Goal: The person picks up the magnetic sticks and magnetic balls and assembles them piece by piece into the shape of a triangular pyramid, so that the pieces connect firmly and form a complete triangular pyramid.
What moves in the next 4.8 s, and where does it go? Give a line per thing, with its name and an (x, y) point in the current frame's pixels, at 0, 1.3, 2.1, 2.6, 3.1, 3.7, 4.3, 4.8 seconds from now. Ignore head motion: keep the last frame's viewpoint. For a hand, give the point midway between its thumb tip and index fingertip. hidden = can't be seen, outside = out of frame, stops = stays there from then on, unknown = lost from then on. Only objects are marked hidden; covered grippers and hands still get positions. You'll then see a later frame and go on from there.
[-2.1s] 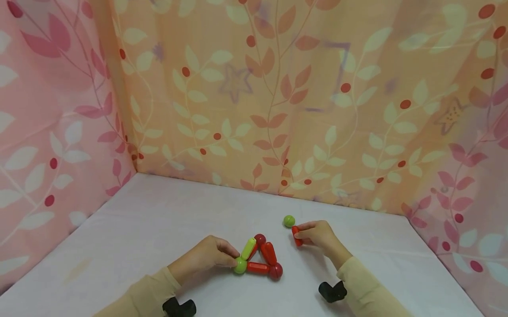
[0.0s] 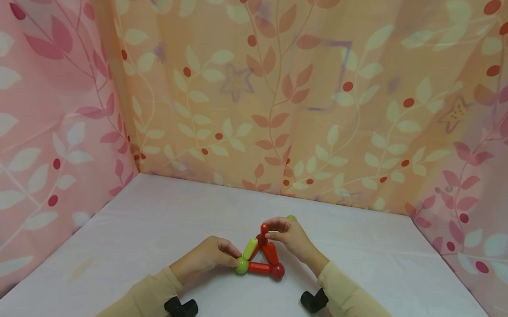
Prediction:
left hand: (239, 265) (248, 245) (256, 246) (255, 243) (258, 244) (258, 244) (259, 247) (259, 248)
right hand: (263, 230) (272, 233) (268, 240) (268, 243) (267, 245) (267, 247) stops

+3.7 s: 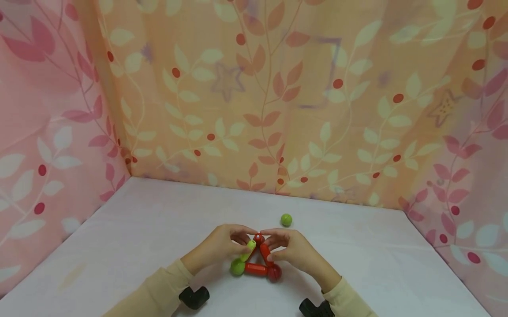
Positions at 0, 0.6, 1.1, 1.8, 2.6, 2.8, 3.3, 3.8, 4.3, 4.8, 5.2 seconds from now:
red and green magnetic pyramid frame: (256, 259) (256, 259) (256, 258) (257, 258) (257, 257) (257, 258) (256, 258) (257, 258) (257, 248) stops
left hand: (253, 244) (254, 247) (254, 249) (254, 250) (254, 248) (249, 250) (237, 260) (236, 265) (237, 254) stops
right hand: (262, 247) (263, 248) (262, 249) (261, 249) (262, 248) (264, 250) (273, 260) (274, 265) (273, 256) (277, 246) (293, 221)

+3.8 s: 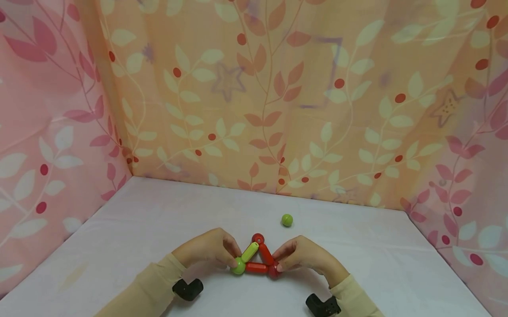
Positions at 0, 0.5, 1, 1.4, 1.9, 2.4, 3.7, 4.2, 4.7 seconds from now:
green magnetic ball: (287, 220) (287, 220) (287, 220) (287, 220) (287, 221) (286, 222) (271, 225) (266, 226) (261, 228)
left hand: (236, 265) (238, 254) stops
right hand: (274, 265) (273, 256) (277, 246) (293, 221) (290, 218) (287, 220) (272, 223) (268, 223) (262, 224)

